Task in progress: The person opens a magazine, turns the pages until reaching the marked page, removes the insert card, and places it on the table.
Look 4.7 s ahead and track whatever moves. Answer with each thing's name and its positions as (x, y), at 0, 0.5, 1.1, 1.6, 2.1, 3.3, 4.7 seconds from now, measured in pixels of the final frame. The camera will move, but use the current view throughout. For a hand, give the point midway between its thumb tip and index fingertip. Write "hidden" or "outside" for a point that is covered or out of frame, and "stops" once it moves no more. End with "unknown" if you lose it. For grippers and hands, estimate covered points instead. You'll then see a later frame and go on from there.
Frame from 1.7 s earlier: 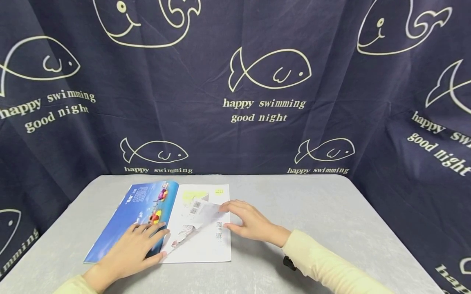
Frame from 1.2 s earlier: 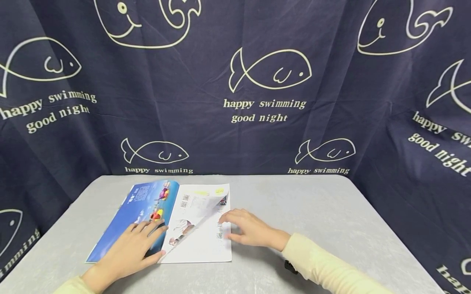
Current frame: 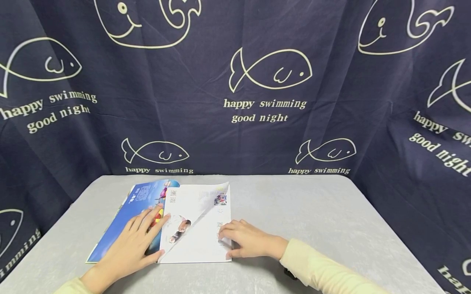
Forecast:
left hand: (170, 235) (171, 237) (172, 239) (174, 240) (173, 238) (169, 243) (171, 248)
right hand: (227, 250) (226, 254) (228, 257) (229, 256) (231, 253) (231, 247) (229, 238)

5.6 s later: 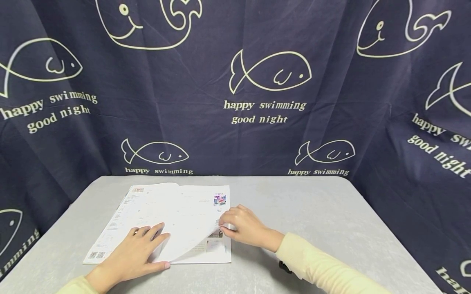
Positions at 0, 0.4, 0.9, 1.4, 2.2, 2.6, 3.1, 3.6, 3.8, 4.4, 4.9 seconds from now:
left hand: (172, 250) (172, 248) (171, 246) (171, 245) (169, 235) (168, 234) (170, 236) (172, 239) stops
right hand: (224, 229) (224, 229) (225, 224) (226, 220) (225, 239) (225, 245) (225, 250) (225, 253) stops

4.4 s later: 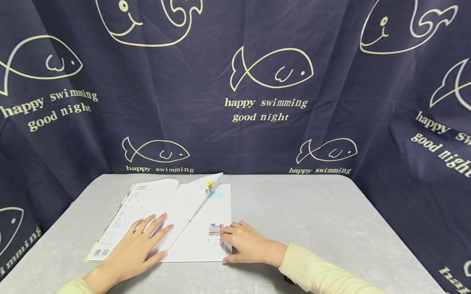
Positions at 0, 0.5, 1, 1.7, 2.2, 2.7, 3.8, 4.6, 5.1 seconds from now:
right hand: (226, 255) (227, 256) (227, 256) (230, 251) (230, 248) (230, 246) (226, 238) (222, 230) (221, 228)

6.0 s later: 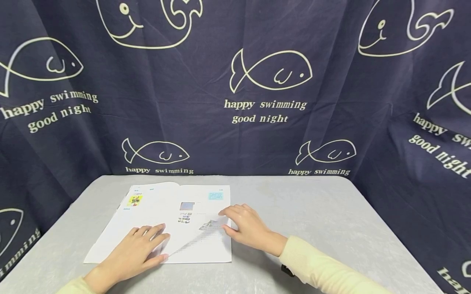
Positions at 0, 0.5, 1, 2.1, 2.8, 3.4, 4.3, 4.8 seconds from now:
left hand: (172, 247) (171, 246) (170, 240) (170, 236) (172, 240) stops
right hand: (225, 222) (225, 224) (225, 235) (225, 253) (227, 257) (227, 257) (230, 253) (231, 250)

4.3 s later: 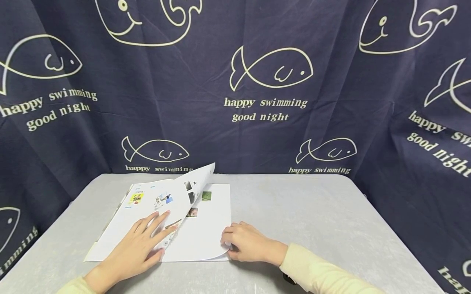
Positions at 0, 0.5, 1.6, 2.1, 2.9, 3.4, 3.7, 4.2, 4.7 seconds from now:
left hand: (173, 239) (171, 241) (170, 244) (173, 246) (174, 249) (174, 249) (174, 248) stops
right hand: (230, 251) (231, 248) (229, 242) (228, 238) (224, 231) (223, 227) (223, 227) (224, 224) (226, 222)

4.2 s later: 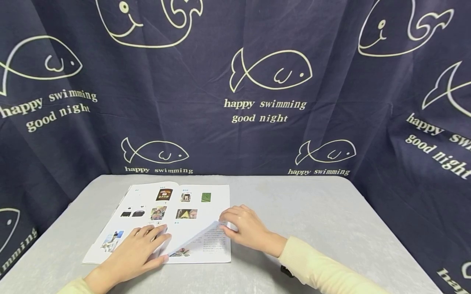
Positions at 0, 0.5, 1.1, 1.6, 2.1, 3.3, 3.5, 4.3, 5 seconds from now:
left hand: (173, 248) (172, 246) (171, 241) (168, 234) (169, 234) (170, 239) stops
right hand: (224, 226) (225, 223) (225, 235) (225, 246) (225, 253) (226, 258) (226, 257) (228, 255) (231, 253)

